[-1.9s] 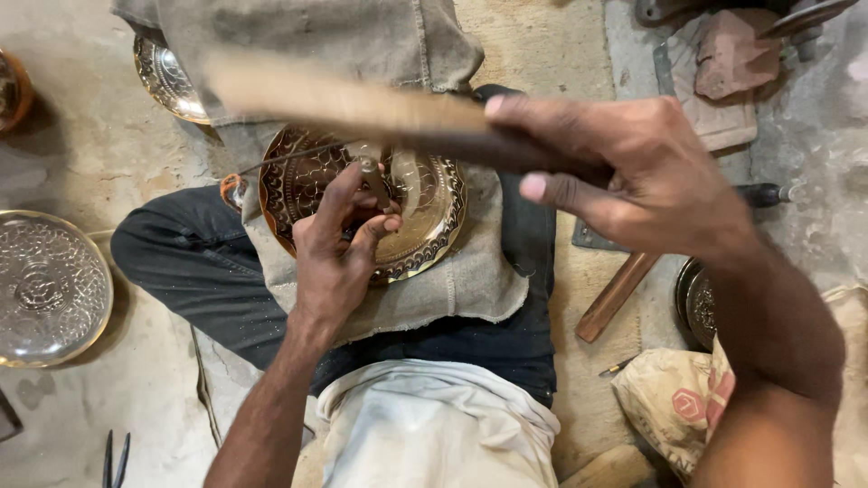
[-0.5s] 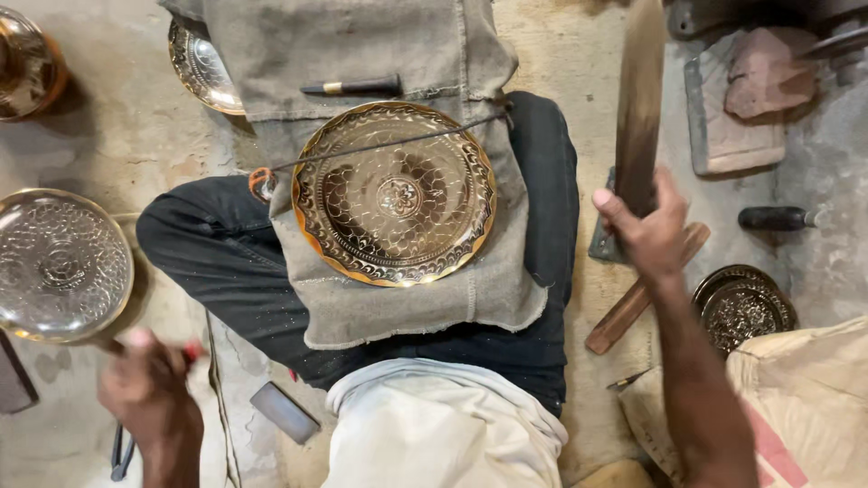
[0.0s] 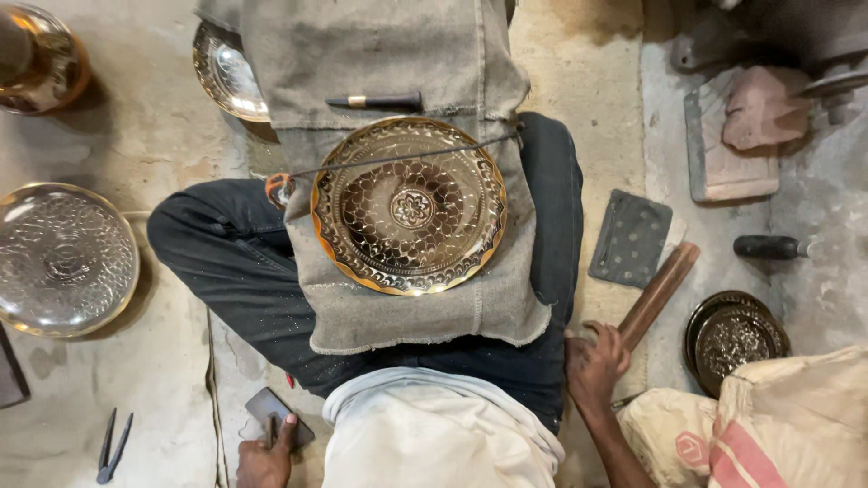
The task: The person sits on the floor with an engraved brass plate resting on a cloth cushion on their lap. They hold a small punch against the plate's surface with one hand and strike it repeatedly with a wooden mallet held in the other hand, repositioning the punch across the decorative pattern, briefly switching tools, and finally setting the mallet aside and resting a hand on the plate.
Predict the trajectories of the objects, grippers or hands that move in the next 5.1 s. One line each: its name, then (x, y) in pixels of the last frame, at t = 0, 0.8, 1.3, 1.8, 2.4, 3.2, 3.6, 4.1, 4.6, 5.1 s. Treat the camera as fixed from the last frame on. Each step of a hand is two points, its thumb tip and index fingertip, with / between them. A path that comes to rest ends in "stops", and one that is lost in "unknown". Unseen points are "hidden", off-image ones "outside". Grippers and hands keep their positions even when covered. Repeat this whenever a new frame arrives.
red-tipped engraving punch: (270, 431) (234, 418) hidden hidden (634, 236) (662, 187) (688, 153) (633, 209) (658, 169) (662, 173)
small grey sharpening stone: (278, 418) (212, 414) (362, 254) (658, 279) (613, 242) (645, 235) (612, 225) (607, 201) stops
dark dotted rectangular pad: (631, 239) (631, 239) (631, 239) (631, 239) (631, 239) (668, 223) (646, 222) stops
left hand: (303, 404)/(261, 442) (251, 363)/(224, 386) (385, 287)/(354, 200) (625, 251)/(633, 214) (634, 225)/(629, 222) (628, 167)/(646, 178) (635, 191)/(675, 143) (642, 216)/(651, 204) (677, 162)/(690, 147) (675, 167)/(696, 150)
right hand: (568, 332)/(574, 332) (647, 353)/(578, 355) unknown

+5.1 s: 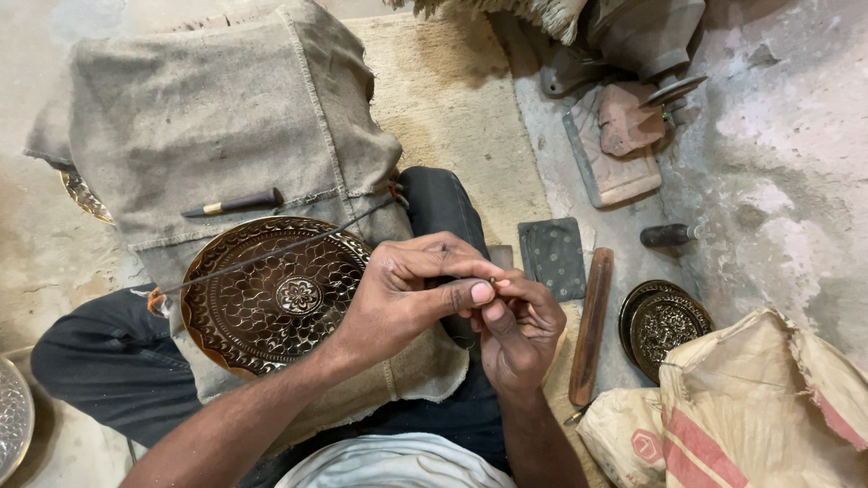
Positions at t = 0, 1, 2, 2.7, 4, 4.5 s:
red-tipped engraving punch: (486, 287) (530, 287) (503, 293) hidden hidden hidden
left hand: (483, 294)/(499, 273) (384, 178)/(374, 166) (279, 53)/(243, 37) (279, 24)/outside (274, 8)/outside outside
right hand: (495, 309)/(502, 286) (512, 292)/(521, 268) (508, 283)/(503, 270) (503, 280)/(500, 268) (495, 236)/(495, 228) (498, 254)/(498, 242)

